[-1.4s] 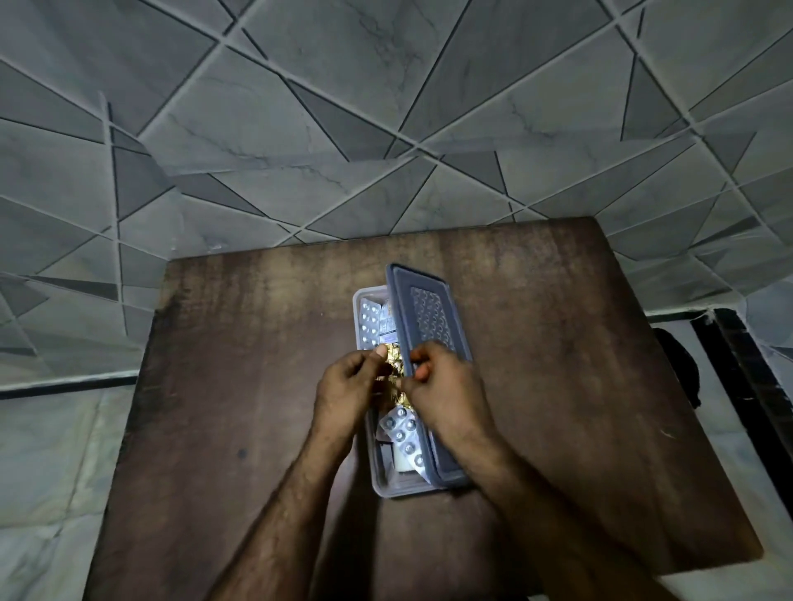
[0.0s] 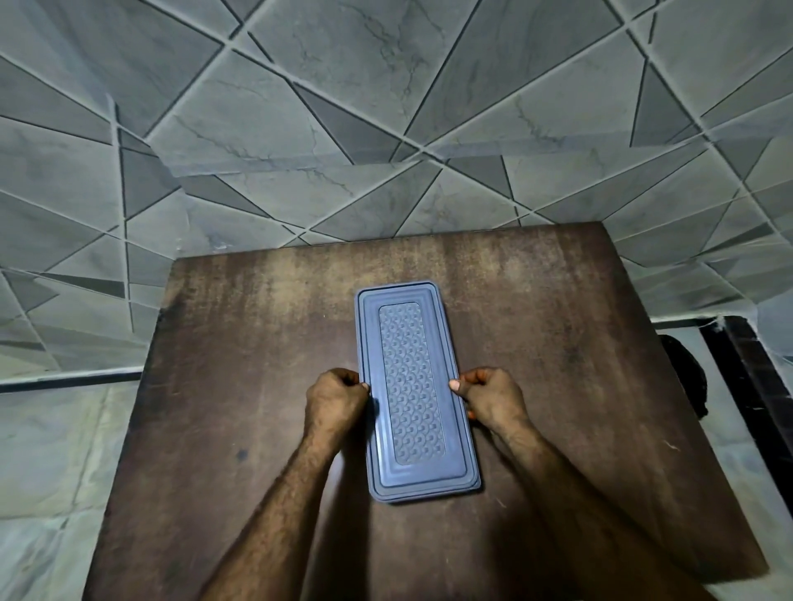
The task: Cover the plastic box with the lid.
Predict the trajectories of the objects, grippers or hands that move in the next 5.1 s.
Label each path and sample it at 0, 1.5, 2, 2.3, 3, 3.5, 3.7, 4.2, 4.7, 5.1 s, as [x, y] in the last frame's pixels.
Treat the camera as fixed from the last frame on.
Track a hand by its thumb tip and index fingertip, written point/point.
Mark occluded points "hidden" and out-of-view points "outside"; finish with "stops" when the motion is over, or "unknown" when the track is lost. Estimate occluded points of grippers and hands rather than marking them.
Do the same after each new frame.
left hand: [365, 384]/[364, 385] [361, 287]/[353, 304] [380, 278]/[377, 291] unknown

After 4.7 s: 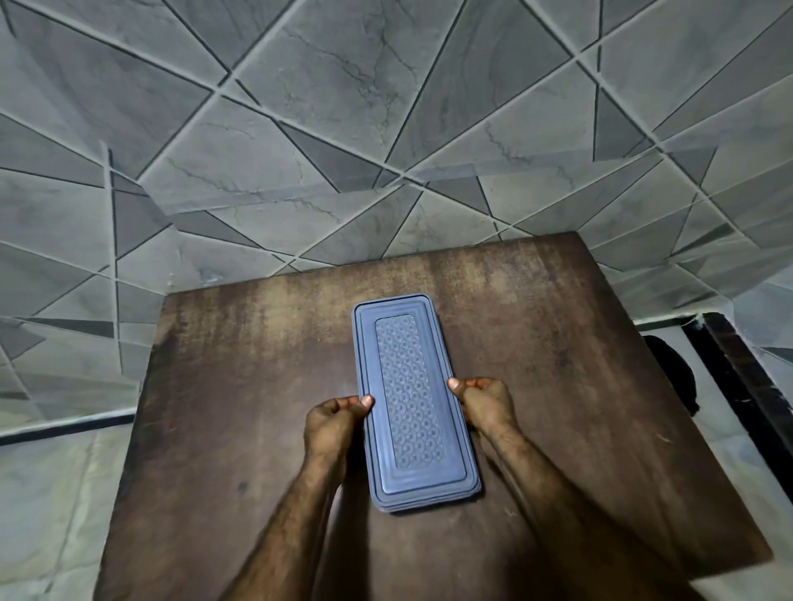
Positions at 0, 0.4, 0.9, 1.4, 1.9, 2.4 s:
left hand: [375, 400]/[369, 407] [389, 501]/[377, 490] [388, 491]/[375, 488] [395, 500]/[379, 502] [388, 500]/[375, 501] [391, 482]/[363, 469]
right hand: [445, 380]/[453, 395] [458, 474]/[470, 467] [460, 471]/[471, 469] [450, 489]/[472, 479] [455, 475]/[471, 479] [463, 462]/[473, 473]

